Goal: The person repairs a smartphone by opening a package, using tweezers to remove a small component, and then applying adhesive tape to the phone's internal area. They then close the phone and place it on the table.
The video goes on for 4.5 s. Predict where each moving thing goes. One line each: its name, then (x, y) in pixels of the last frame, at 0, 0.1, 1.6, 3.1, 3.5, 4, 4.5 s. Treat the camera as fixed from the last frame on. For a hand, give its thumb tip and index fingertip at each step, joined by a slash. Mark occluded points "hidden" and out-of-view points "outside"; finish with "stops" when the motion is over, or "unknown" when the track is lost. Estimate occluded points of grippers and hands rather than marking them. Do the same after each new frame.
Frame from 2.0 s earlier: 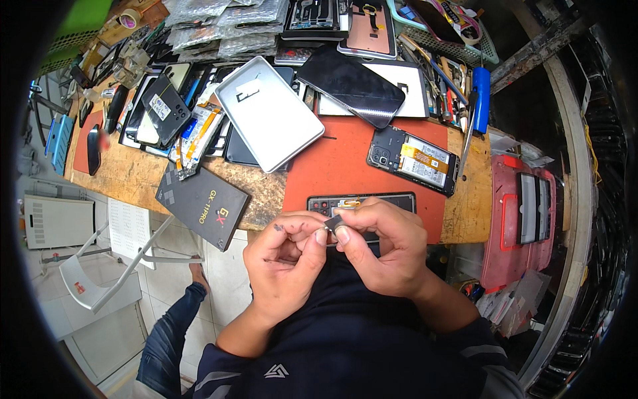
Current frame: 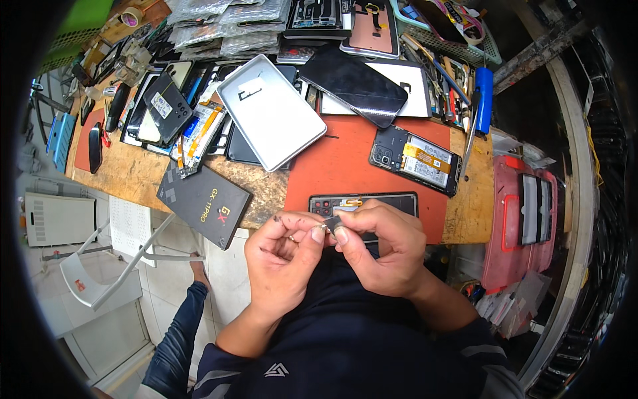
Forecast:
small dark gray tape piece: (333, 222) (332, 224) (330, 221) (363, 223) (443, 210) stops
tiny thin black phone component: (325, 227) (324, 229) (325, 227) (327, 224) (331, 217) (338, 219) (346, 221)
left hand: (317, 229)/(319, 221) (317, 231)/(319, 223) (318, 229)/(319, 223) (319, 229)/(322, 223) (322, 223)/(325, 214) (326, 232)/(332, 224) (336, 227)/(328, 218)
right hand: (338, 230)/(338, 219) (337, 231)/(338, 221) (334, 228)/(334, 218) (368, 229)/(366, 216) (436, 214)/(435, 203) (353, 232)/(351, 227) (362, 225)/(361, 217)

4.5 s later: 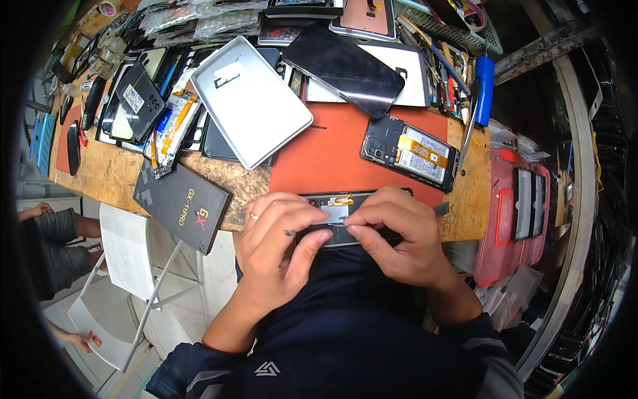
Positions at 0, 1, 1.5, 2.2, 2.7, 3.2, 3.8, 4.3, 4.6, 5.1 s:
tiny thin black phone component: (336, 224) (336, 225) (349, 195) (339, 196) (340, 194) (345, 195) (348, 194) (350, 195) (348, 193) (340, 193)
left hand: (325, 231)/(317, 223) (326, 231)/(320, 224) (304, 231)/(301, 229) (319, 227)/(327, 204) (319, 222)/(324, 203) (315, 229)/(327, 200) (316, 225)/(328, 202) (334, 199)/(336, 193) (332, 196)/(332, 185) (321, 183)/(318, 176)
right hand: (354, 228)/(353, 221) (349, 229)/(349, 220) (363, 205)/(367, 196) (357, 201)/(354, 192) (356, 200)/(355, 191) (361, 196)/(364, 192) (364, 198)/(366, 192) (364, 200)/(362, 193) stops

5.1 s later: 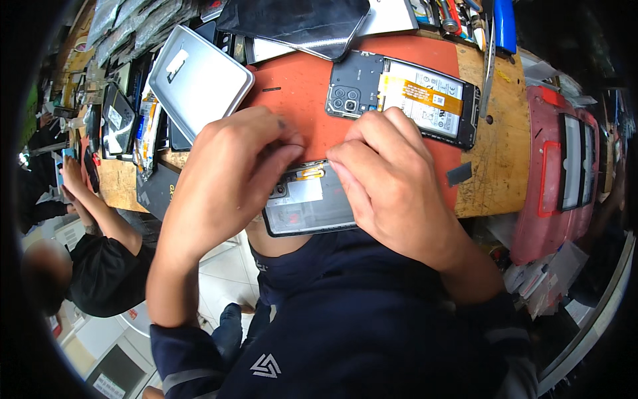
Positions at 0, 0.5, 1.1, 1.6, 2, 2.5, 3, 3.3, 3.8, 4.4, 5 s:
black phone back cover: (325, 199) (325, 199) (325, 199) (325, 199) (325, 199) (325, 199) (325, 199) (325, 199) (325, 199) (385, 204) (518, 132)
left hand: (291, 155)/(287, 146) (291, 166)/(289, 154) (295, 165)/(292, 157) (325, 163)/(322, 151) (332, 163)/(326, 155) (310, 175)/(314, 157) (302, 176)/(305, 160) (301, 176)/(308, 160) (304, 177)/(307, 161) (340, 184)/(363, 163) (417, 51)/(424, 26)
right hand: (347, 168)/(341, 157) (348, 168)/(347, 163) (347, 163)/(343, 156) (365, 158)/(364, 151) (368, 155)/(371, 150) (353, 168)/(347, 158) (347, 166)/(341, 160) (348, 169)/(344, 160) (347, 168)/(342, 161) (437, 171)/(414, 163) (567, 153)/(506, 133)

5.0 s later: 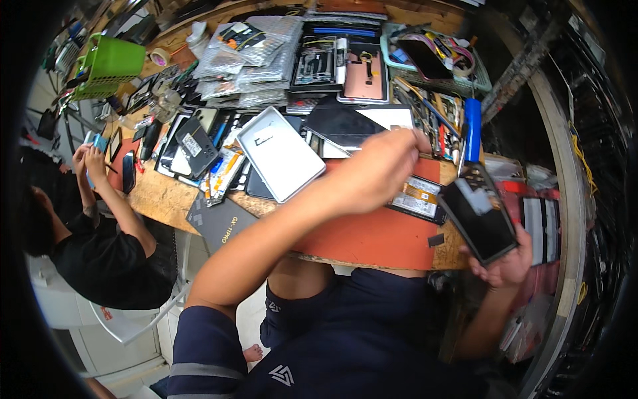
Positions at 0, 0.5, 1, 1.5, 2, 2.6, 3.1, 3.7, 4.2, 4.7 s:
black phone back cover: (478, 213) (463, 203) (376, 199) (353, 224) (370, 221) (369, 217) (369, 218) (369, 218) (369, 223) (365, 225)
opened smartphone with black screen: (414, 197) (383, 219) (345, 236) stops
left hand: (416, 167)/(422, 153) (367, 240)/(385, 203) (344, 203)/(354, 200) (313, 239)/(314, 233) (330, 249)/(328, 243) (311, 264)/(312, 253) (325, 258)/(327, 248) (322, 257)/(328, 249) (327, 262)/(331, 248) (282, 266)/(283, 255)
right hand: (519, 221)/(472, 216) (517, 214)/(465, 206) (410, 237)/(398, 196) (372, 270)/(375, 220) (381, 266)/(378, 226) (357, 270)/(348, 247) (357, 269)/(348, 246) (355, 267)/(347, 246) (396, 265)/(403, 216) (396, 263)/(393, 225)

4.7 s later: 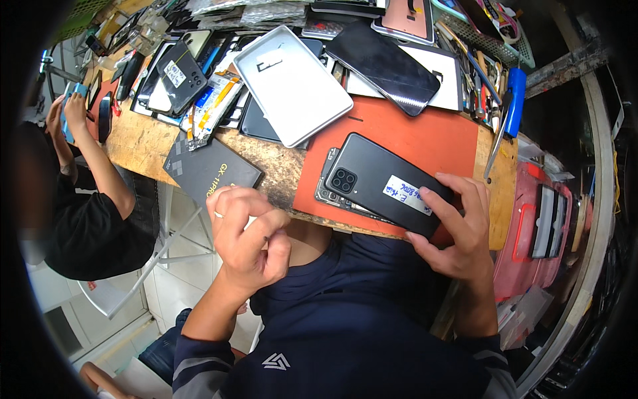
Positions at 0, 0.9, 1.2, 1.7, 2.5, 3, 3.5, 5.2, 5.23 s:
black phone back cover: (389, 186) (377, 191) (378, 189) (383, 191) (390, 185) (389, 201) (387, 195) hidden hidden
opened smartphone with black screen: (354, 199) hidden hidden hidden (390, 191) (388, 211) (387, 195) (380, 178) (381, 180)
left hand: (282, 230)/(285, 217) (298, 212)/(322, 181) (301, 211)/(326, 178) (350, 214)/(355, 159) (328, 187)/(332, 171) (326, 200)/(327, 198) (339, 187)/(336, 163) (330, 191)/(322, 137) (329, 191)/(324, 140)
right hand: (416, 234)/(424, 191) (407, 236)/(402, 199) (407, 238)/(406, 200) (415, 232)/(416, 196) (434, 201)/(441, 185) (429, 220)/(440, 209) (422, 209)/(434, 180) (386, 225)/(388, 168) (387, 224)/(389, 168)

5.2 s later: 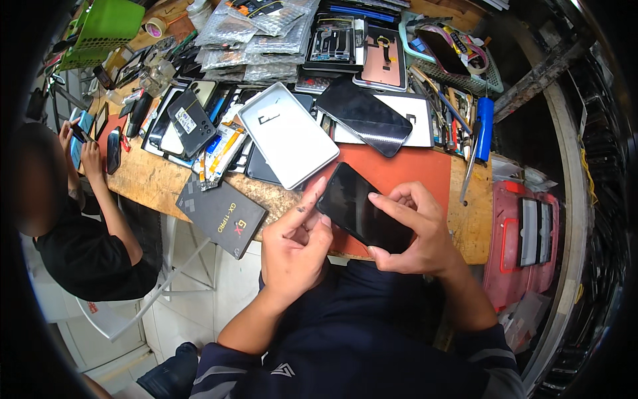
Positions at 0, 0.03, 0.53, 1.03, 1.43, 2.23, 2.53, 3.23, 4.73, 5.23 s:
black phone back cover: hidden hidden (360, 245) (360, 235) (375, 221) hidden hidden hidden hidden hidden
opened smartphone with black screen: (365, 208) (366, 210) (361, 220) (374, 212) (375, 193) (381, 214) (391, 214) (415, 188) stops
small dark gray tape piece: hidden hidden hidden hidden hidden hidden hidden (437, 232) (408, 240) (427, 242)
left hand: (324, 222)/(315, 177) (323, 221)/(316, 179) (306, 230)/(311, 210) (314, 226)/(315, 205) (324, 239)/(323, 220) (302, 182)/(304, 177) (329, 164)/(328, 156) (320, 229)/(327, 225) (302, 292)/(298, 290) (391, 270)/(387, 267)
right hand: (373, 248)/(370, 199) (375, 248)/(371, 199) (382, 252)/(366, 210) (397, 240)/(381, 198) (402, 215)/(384, 189) (396, 241)/(388, 203) (404, 239)/(401, 203) (458, 236)/(463, 221) (404, 237)/(411, 221) (417, 243)/(426, 223)

